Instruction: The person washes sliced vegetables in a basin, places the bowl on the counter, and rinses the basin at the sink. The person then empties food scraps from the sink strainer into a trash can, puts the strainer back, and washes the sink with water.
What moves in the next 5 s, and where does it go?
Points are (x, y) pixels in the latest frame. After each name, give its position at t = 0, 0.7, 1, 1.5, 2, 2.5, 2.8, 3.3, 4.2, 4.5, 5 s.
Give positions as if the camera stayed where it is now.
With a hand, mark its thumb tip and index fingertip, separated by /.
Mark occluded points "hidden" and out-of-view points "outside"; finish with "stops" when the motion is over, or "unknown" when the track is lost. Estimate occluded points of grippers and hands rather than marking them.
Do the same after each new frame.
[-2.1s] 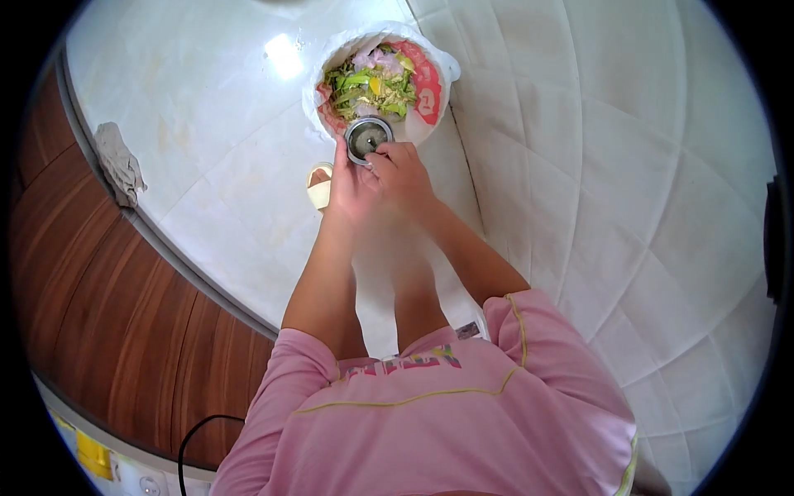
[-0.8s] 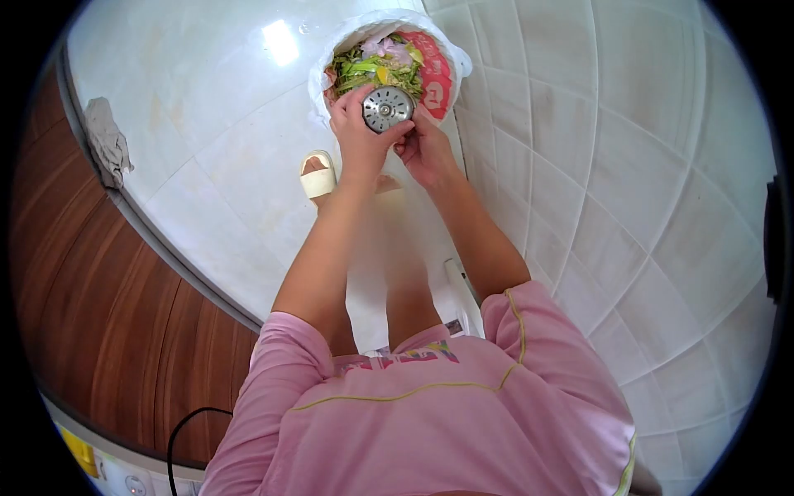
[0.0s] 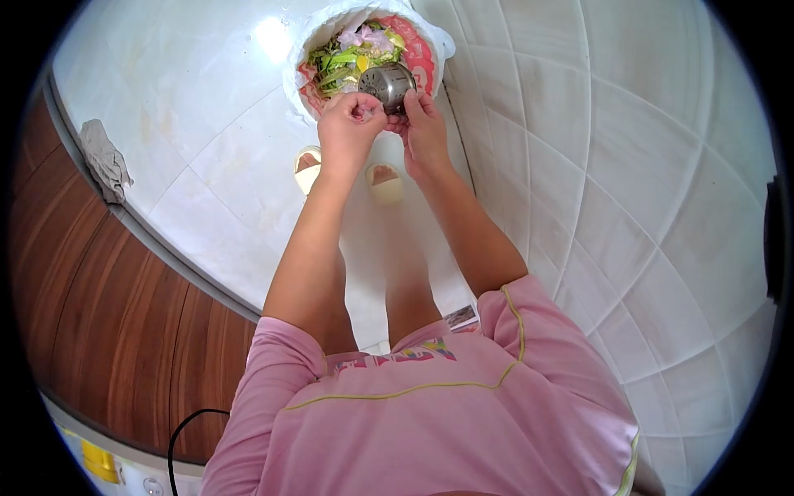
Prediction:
metal sink strainer basket: (387, 87) (396, 82) (388, 86) (367, 113) (390, 75) (332, 472) outside outside (251, 429) (251, 429) (249, 423)
left hand: (378, 113)/(373, 107) (385, 102)/(382, 99) (374, 113)/(369, 110) (324, 122)/(308, 101) (322, 134)/(315, 118) (182, 466)/(169, 445) outside outside (303, 481)/(300, 476) (296, 475)/(293, 472) (288, 469)/(287, 469)
right hand: (412, 91)/(402, 99) (418, 88)/(408, 91) (411, 92)/(402, 99) (375, 96)/(377, 110) (420, 59)/(407, 73) (376, 458)/(377, 459) outside outside (252, 422)/(252, 420) (249, 424)/(249, 421) (247, 419)/(246, 417)

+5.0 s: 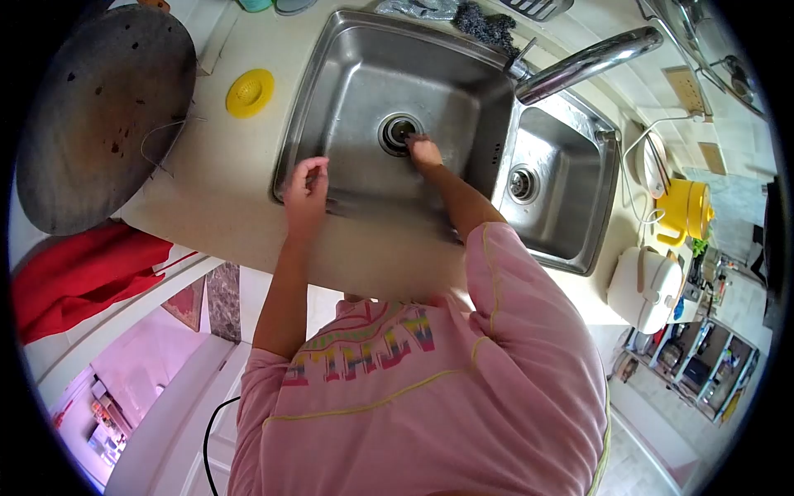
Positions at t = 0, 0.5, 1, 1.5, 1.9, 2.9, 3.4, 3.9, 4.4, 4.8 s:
round yellow drain cover: (249, 93) (249, 93) (247, 86) (388, 96) (392, 98) (404, 138) stops
left hand: (324, 170)/(324, 162) (325, 181)/(329, 172) (319, 184)/(321, 176) (319, 185)/(324, 176) (321, 184)/(327, 176) (359, 135)/(361, 125) (416, 118)/(427, 122) (394, 116)/(421, 122) (354, 133)/(377, 142) (369, 128)/(387, 136)
right hand: (408, 148)/(408, 143) (409, 147)/(401, 139) (258, 109)/(250, 97) (402, 124)/(408, 114) (399, 100)/(410, 90) (532, 40)/(529, 37) (463, 109)/(455, 116) (442, 86)/(441, 93) (420, 70)/(402, 72) (432, 118)/(413, 113)

